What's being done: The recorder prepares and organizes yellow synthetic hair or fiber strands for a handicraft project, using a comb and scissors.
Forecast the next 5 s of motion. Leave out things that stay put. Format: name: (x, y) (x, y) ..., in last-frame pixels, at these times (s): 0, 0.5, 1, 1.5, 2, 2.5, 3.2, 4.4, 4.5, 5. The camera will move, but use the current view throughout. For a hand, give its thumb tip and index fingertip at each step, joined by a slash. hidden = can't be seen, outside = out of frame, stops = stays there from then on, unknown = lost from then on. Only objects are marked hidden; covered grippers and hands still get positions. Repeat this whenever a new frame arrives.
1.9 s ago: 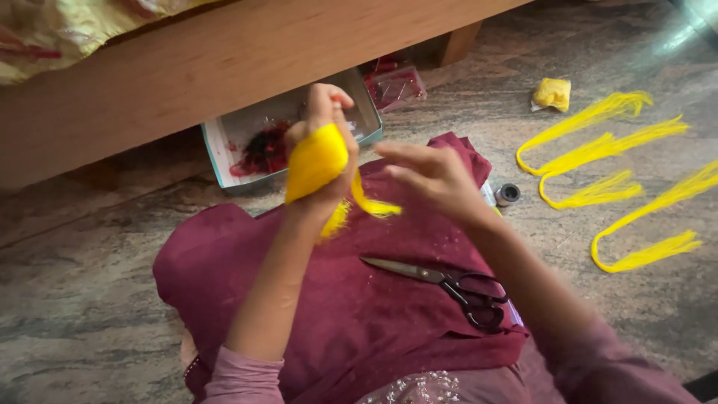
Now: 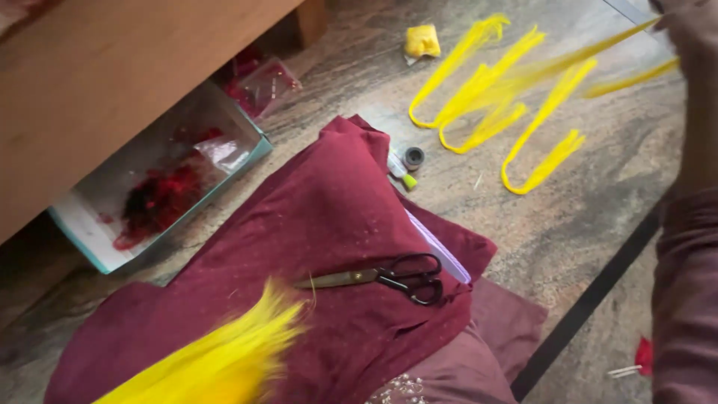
thick yellow fiber bundle: hidden hidden (217, 380) (191, 318) (116, 393) (159, 368) outside (199, 364) (206, 369) (207, 381)
thin yellow fiber strand: (595, 50) (590, 117) (559, 159) (503, 252) stops
right hand: (632, 55)/(649, 44) (582, 163)/(582, 176) (511, 212)/(529, 194) (215, 339)/(167, 310) (165, 332)/(199, 334) (156, 319)/(173, 325) (204, 315)/(211, 307) (219, 270)/(207, 278) (217, 277)/(211, 282) (247, 330)/(222, 335)

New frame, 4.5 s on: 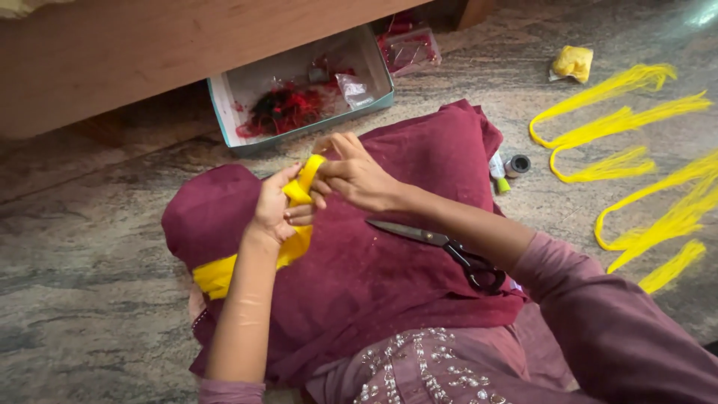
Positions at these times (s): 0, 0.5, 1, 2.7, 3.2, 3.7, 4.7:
thin yellow fiber strand: (651, 238) (651, 238) (651, 238) (651, 238) (651, 238) (648, 206) outside
left hand: (292, 164)/(317, 188) (327, 193)/(327, 214) (318, 151)/(326, 167) unknown
right hand: (334, 175)/(325, 178) (338, 230)/(316, 224) (343, 186)/(337, 177) (387, 212)/(385, 202) (521, 186)/(519, 178) (594, 255)/(609, 259) (644, 156)/(653, 155)

